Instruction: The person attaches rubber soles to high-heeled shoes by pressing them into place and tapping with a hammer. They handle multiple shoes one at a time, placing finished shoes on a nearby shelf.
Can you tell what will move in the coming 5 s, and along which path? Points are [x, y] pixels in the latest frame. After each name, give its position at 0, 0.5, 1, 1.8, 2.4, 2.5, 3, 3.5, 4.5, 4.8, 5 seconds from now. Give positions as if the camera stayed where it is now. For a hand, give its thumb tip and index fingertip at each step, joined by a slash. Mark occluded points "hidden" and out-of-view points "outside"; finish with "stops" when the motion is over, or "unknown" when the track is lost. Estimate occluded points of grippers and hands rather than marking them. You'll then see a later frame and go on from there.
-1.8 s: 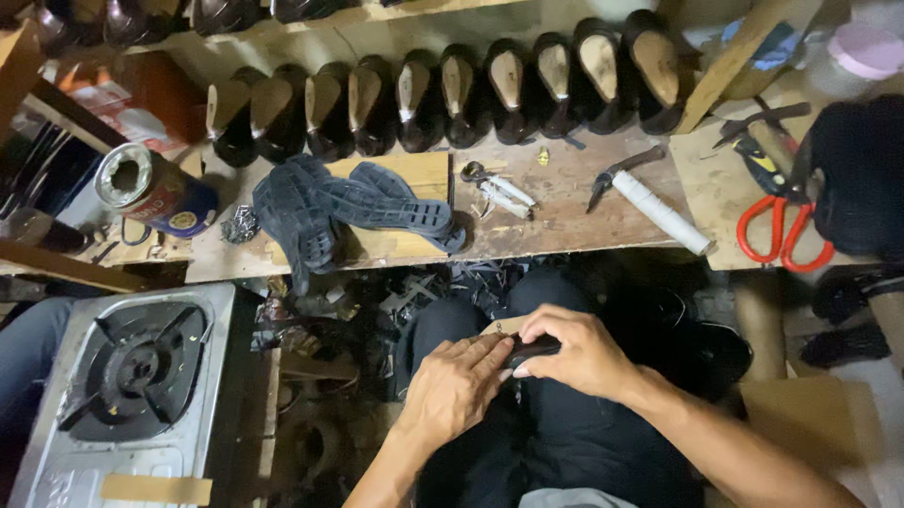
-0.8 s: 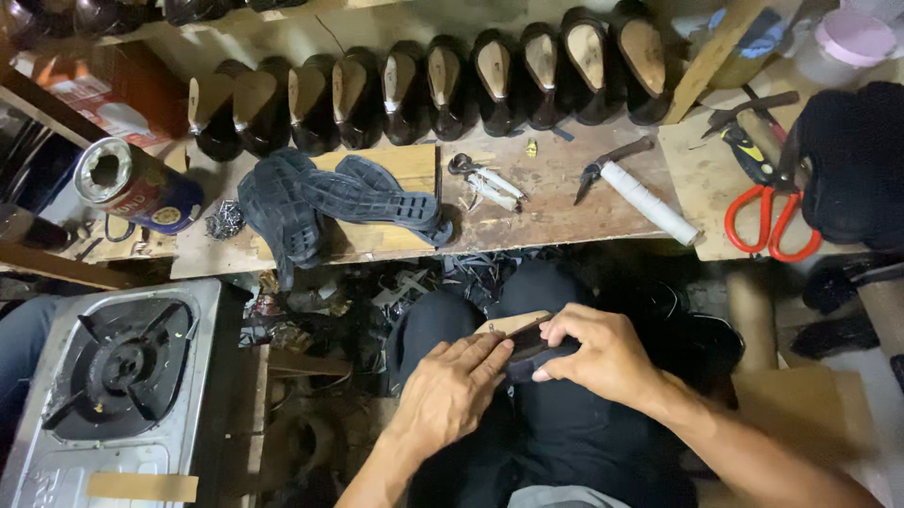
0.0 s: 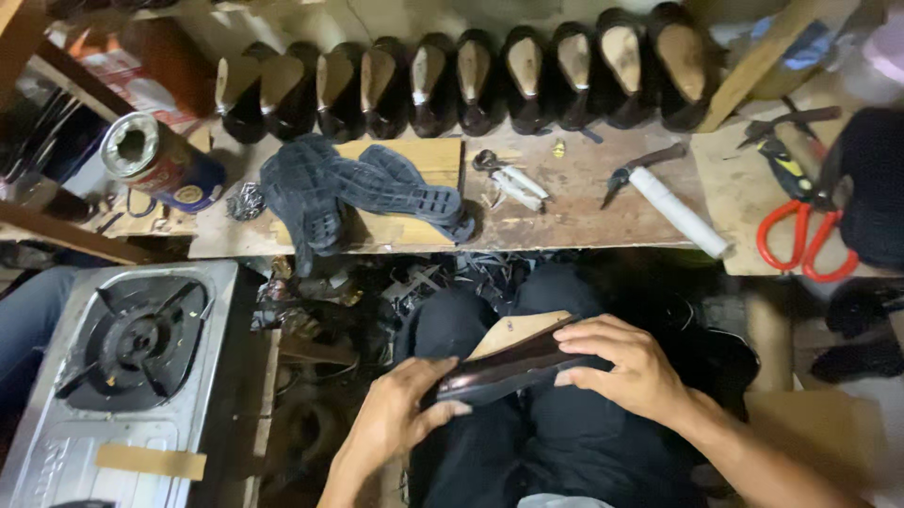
dark brown shoe with black sole on a wooden last: [517, 361] [516, 352] [507, 354] [478, 382] [478, 383] [473, 389] [527, 416] [520, 415] [517, 392] [522, 390] [525, 387]
hammer with white wrapped handle: [665, 199] [665, 199] [665, 199] [665, 199] [665, 199] [665, 199] [659, 195] [629, 344] [615, 387] [621, 373] [624, 374]
left hand: [464, 412]/[456, 359] [493, 392]/[476, 343] [512, 396]/[488, 344] [492, 422]/[466, 380] [489, 428]/[471, 392] [474, 405]/[463, 391] [483, 332]/[528, 330] [494, 315]/[517, 319] [558, 358]/[522, 325] [558, 365]/[526, 333] [559, 369]/[529, 334]
right hand: [564, 378]/[565, 344] [514, 386]/[514, 344] [516, 383]/[515, 355] [487, 410]/[503, 397] [475, 427]/[487, 401] [469, 417]/[482, 395] [623, 190]/[637, 171] [616, 301]/[611, 267] [573, 362]/[567, 359] [568, 350]/[569, 351] [575, 352]/[573, 355]

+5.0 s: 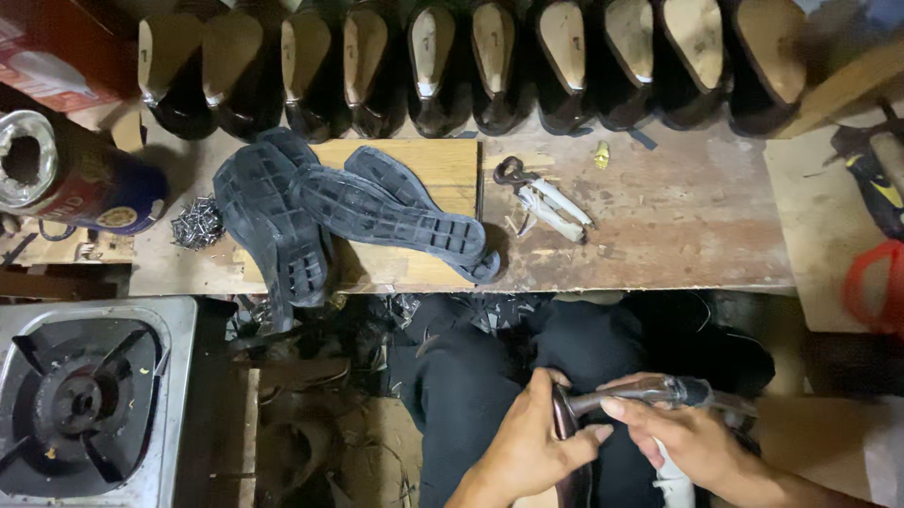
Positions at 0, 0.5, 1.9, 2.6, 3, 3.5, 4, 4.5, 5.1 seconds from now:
dark brown shoe with black sole on a wooden last: [562, 459] [554, 447] outside [562, 420] [535, 412] [530, 416] [535, 419] [573, 483] [558, 475]
hammer with white wrapped handle: [667, 428] [659, 418] outside outside outside [667, 501] [663, 468] [696, 488] [669, 455]
left hand: [603, 441]/[562, 387] [597, 423]/[563, 366] outside [538, 419]/[602, 440] [524, 427]/[568, 433] [520, 439]/[562, 447] [523, 442]/[573, 452] [524, 457]/[516, 400] [534, 377]/[534, 400]
right hand: [616, 408]/[608, 403] [604, 406]/[589, 386] [684, 476]/[676, 414] outside outside/[621, 495] [604, 452]/[613, 483] [592, 417]/[596, 433] [638, 442]/[615, 429] [613, 422]/[597, 415]

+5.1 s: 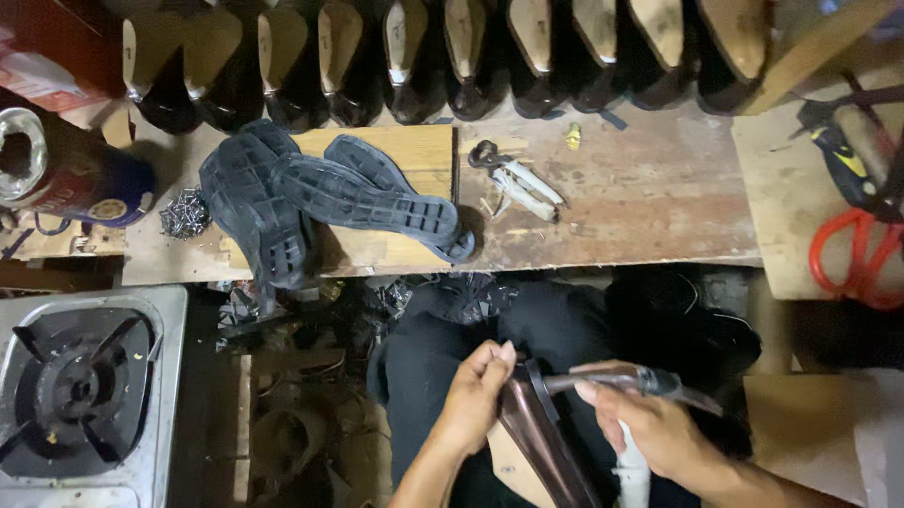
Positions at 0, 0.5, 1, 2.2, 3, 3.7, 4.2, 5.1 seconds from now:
dark brown shoe with black sole on a wooden last: [537, 444] [533, 429] [527, 425] [536, 490] [517, 388] [516, 384] [510, 378] [531, 390]
hammer with white wrapped handle: [636, 418] [650, 390] [646, 394] outside [665, 449] [641, 430] [661, 469] [662, 487]
left hand: [513, 353]/[513, 374] [529, 358]/[521, 381] [512, 351]/[515, 367] [449, 484]/[456, 469] [517, 421]/[523, 392] [519, 419]/[529, 392] [515, 413]/[518, 382] [503, 467]/[480, 390]
right hand: [588, 392]/[574, 387] [597, 377]/[581, 374] [588, 386]/[570, 374] outside/[559, 431] [609, 432]/[588, 410] [590, 406]/[578, 393] [598, 456]/[584, 431] [617, 493]/[608, 452]

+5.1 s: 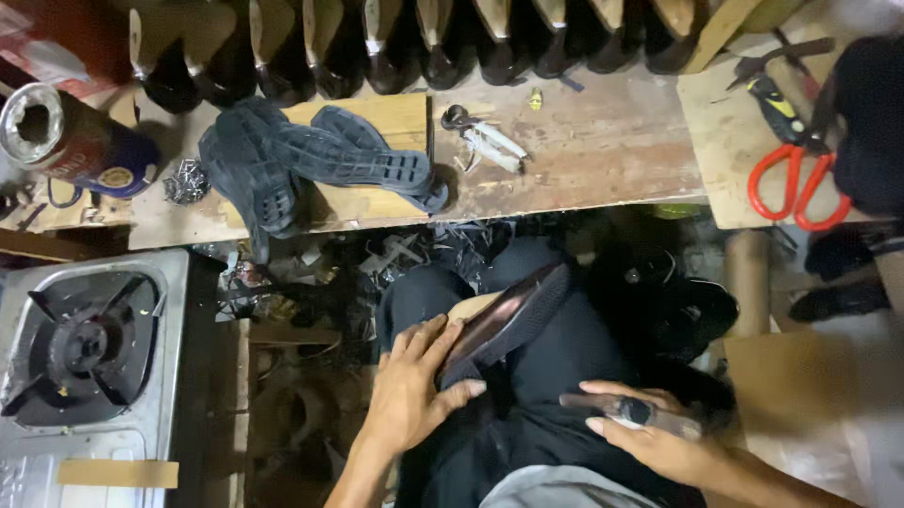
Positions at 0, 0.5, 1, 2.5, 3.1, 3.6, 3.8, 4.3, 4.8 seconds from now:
dark brown shoe with black sole on a wooden last: [501, 322] [501, 318] [492, 305] [508, 287] [502, 285] [491, 288] [495, 282] stops
hammer with white wrapped handle: [630, 415] [608, 319] [532, 318] [643, 313] [652, 343] [560, 301] [671, 326] [622, 357] [664, 345]
left hand: [478, 392]/[455, 323] [449, 319]/[451, 303] [449, 306]/[450, 291] [486, 332]/[490, 260] [490, 330]/[491, 251] [461, 326]/[425, 274] stops
right hand: [589, 424]/[580, 388] [572, 327]/[549, 299] [504, 327]/[492, 306] [612, 311]/[618, 300] [600, 349]/[604, 315] [564, 334]/[569, 315] [620, 375]/[632, 366] [608, 410]/[577, 381] [591, 335]/[576, 343]

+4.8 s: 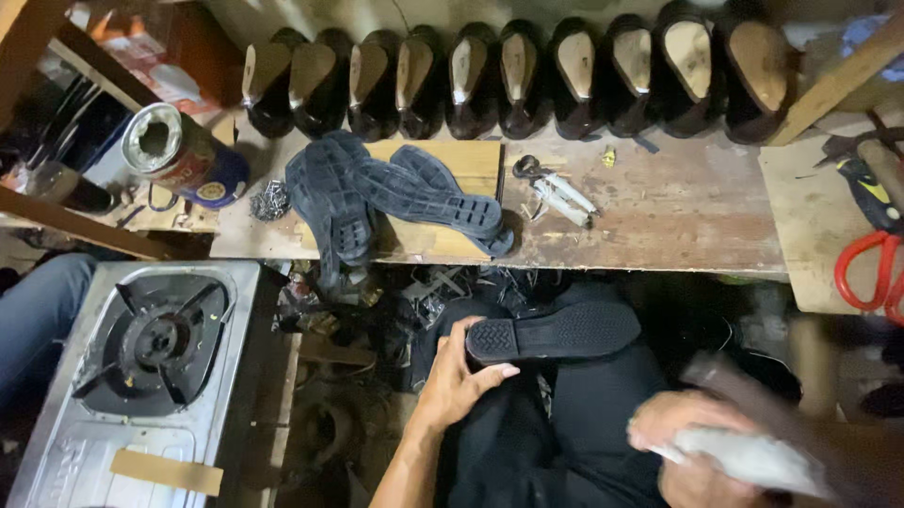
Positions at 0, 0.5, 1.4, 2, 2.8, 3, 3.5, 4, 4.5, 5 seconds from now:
dark brown shoe with black sole on a wooden last: [552, 334] [546, 343] [562, 384] [566, 423] [562, 417] [555, 407] [562, 318] [686, 150] outside outside
hammer with white wrapped handle: [749, 449] [647, 380] [765, 220] stops
left hand: [510, 376]/[480, 323] [508, 378]/[480, 328] [485, 383]/[492, 371] [524, 474]/[565, 435] [537, 449]/[583, 425] [534, 441]/[576, 419] [540, 413]/[541, 340] [509, 330]/[497, 301] [492, 306]/[491, 297] [495, 303]/[493, 299]
right hand: [659, 420]/[640, 423] [634, 406]/[654, 395] [672, 388]/[653, 333] [662, 346]/[622, 327] [626, 356]/[611, 328] [614, 365]/[600, 337] [573, 470]/[586, 363] [712, 253]/[798, 172] outside outside

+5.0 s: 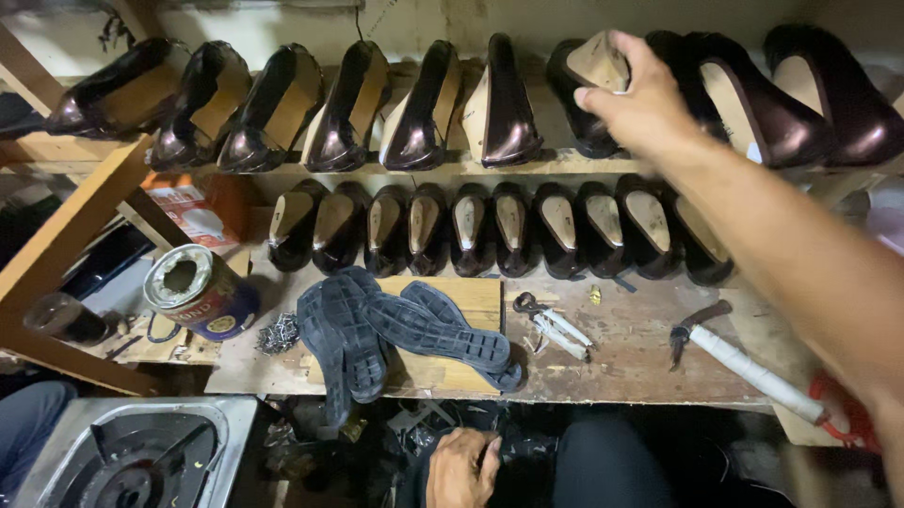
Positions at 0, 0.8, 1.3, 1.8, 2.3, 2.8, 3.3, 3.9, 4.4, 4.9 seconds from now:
dark brown shoe with black sole on a wooden last: [590, 90] [590, 92] [591, 135] [591, 135] [591, 135] [591, 135] [591, 135] [591, 135] [591, 135] hidden
dark brown shoe with bare tan underside: [500, 104] [500, 104] [498, 103] [547, 241] [500, 456] [504, 486] [526, 497] outside outside outside
black rubber sole: [343, 336] [343, 336] [343, 336] [343, 336] [343, 336] [343, 336] [343, 336] [343, 336] [416, 287] [642, 488]
left hand: [498, 442]/[495, 437] [498, 443]/[496, 437] [502, 439]/[499, 437] [509, 449]/[497, 422] [461, 459]/[468, 419] [482, 494]/[483, 437] [531, 506]/[509, 469] outside/[518, 480] outside/[512, 485] outside
right hand: [574, 91]/[610, 22] [577, 99]/[610, 24] [492, 123]/[522, 59] [582, 325]/[580, 265] outside/[597, 430] outside/[599, 473] [558, 401]/[544, 378] [412, 370]/[405, 334] [448, 280]/[444, 261] [727, 484]/[711, 470]

